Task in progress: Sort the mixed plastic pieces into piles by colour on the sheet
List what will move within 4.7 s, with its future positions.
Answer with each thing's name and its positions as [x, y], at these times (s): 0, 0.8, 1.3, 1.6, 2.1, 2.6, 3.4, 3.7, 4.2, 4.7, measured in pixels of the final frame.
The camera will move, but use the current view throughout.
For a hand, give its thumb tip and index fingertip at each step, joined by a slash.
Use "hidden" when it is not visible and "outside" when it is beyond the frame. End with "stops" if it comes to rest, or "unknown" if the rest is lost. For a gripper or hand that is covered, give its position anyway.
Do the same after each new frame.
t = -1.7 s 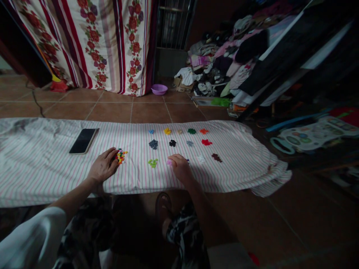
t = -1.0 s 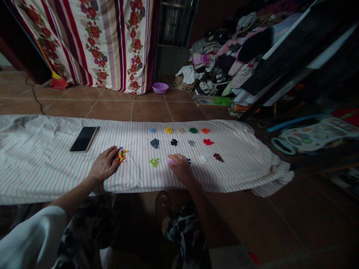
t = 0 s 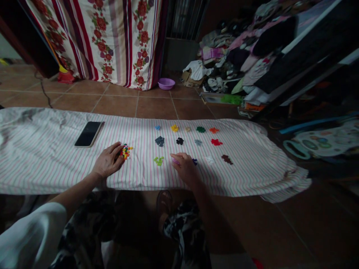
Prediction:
small pink plastic piece: hidden hidden hidden hidden hidden [127, 145] [138, 138] [162, 137] [178, 149] [175, 152]
left hand: [123, 156]/[124, 147] [122, 156]/[125, 148] [122, 155]/[124, 147] [120, 155]/[124, 148] [116, 151]/[120, 142] [112, 148]/[116, 142] [122, 154]/[126, 149] [122, 155]/[124, 150] [122, 156]/[124, 154] [122, 156]/[124, 154]
right hand: [175, 163]/[170, 155] [176, 159]/[172, 155] [162, 144]/[158, 141] [136, 146]/[131, 146] [128, 145]/[125, 147] [129, 145]/[126, 145] [142, 139]/[137, 138] [165, 140]/[160, 138] [182, 152]/[176, 149] [179, 154]/[174, 152]

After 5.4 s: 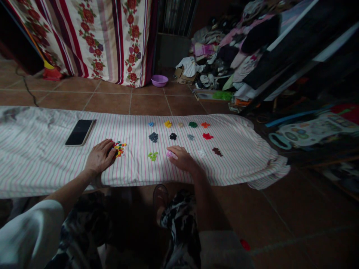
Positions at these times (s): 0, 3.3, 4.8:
left hand: [115, 153]/[117, 152] [111, 166]/[104, 155] [107, 164]/[106, 156]
right hand: [171, 157]/[166, 150] [124, 228]/[107, 221] [120, 157]/[119, 156]

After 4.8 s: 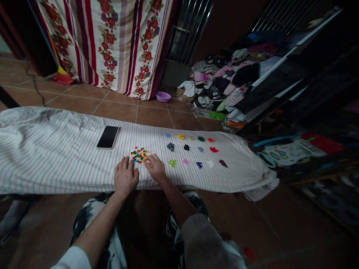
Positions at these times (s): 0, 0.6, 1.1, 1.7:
small reddish-brown plastic piece: [144, 161] [148, 158] [149, 155] [188, 154]
right hand: [144, 162]/[143, 161] [149, 160]/[149, 159] [150, 159]/[148, 156] [190, 155]/[186, 153]

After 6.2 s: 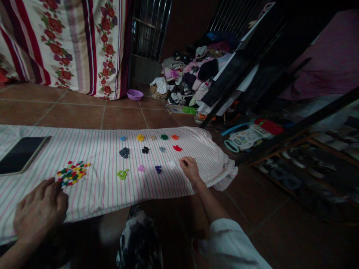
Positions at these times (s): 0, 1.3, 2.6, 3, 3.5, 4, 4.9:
left hand: [62, 193]/[60, 182] [58, 192]/[59, 182] [49, 198]/[63, 184] [48, 199]/[63, 184] [51, 198]/[63, 183] [50, 196]/[63, 184] [54, 190]/[60, 185]
right hand: [181, 162]/[179, 163] [173, 160]/[171, 159] [73, 182]/[66, 183] [70, 185]/[63, 182] [69, 186]/[62, 181] [67, 184]/[64, 182] [73, 179]/[67, 177]

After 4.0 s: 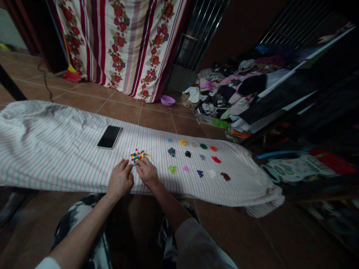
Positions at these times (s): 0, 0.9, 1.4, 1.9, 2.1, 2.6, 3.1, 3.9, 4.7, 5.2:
small light blue plastic piece: hidden [141, 161] [156, 149] [172, 140] [175, 139] [172, 140] hidden hidden hidden hidden
left hand: [129, 172]/[133, 166] [132, 168]/[133, 165] [131, 168]/[133, 165] [132, 167]/[134, 164] [132, 168]/[134, 164] [132, 168]/[134, 164] [132, 168]/[134, 164] [132, 168]/[134, 164] [131, 166]/[134, 163] [131, 167]/[133, 158]
right hand: [136, 166]/[133, 164] [142, 164]/[138, 161] [156, 151]/[153, 149] [174, 141]/[170, 140] [176, 141]/[173, 139] [175, 142]/[171, 139] [175, 142]/[172, 139] [148, 162]/[147, 162] [148, 163]/[144, 162] [142, 159]/[136, 157]

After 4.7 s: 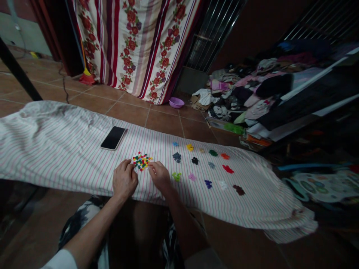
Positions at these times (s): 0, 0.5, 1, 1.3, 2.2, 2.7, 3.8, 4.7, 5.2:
small bunch of red plastic pieces: hidden hidden hidden [139, 155] [143, 161] [142, 160] [142, 155] [150, 160] [154, 163]
right hand: [150, 168]/[146, 166] [144, 163]/[138, 161] [142, 159]/[137, 157] [140, 158]/[134, 157] [138, 159]/[137, 159] [138, 158]/[136, 159] [142, 157]/[139, 155] [149, 162]/[147, 161] [153, 166]/[151, 164]

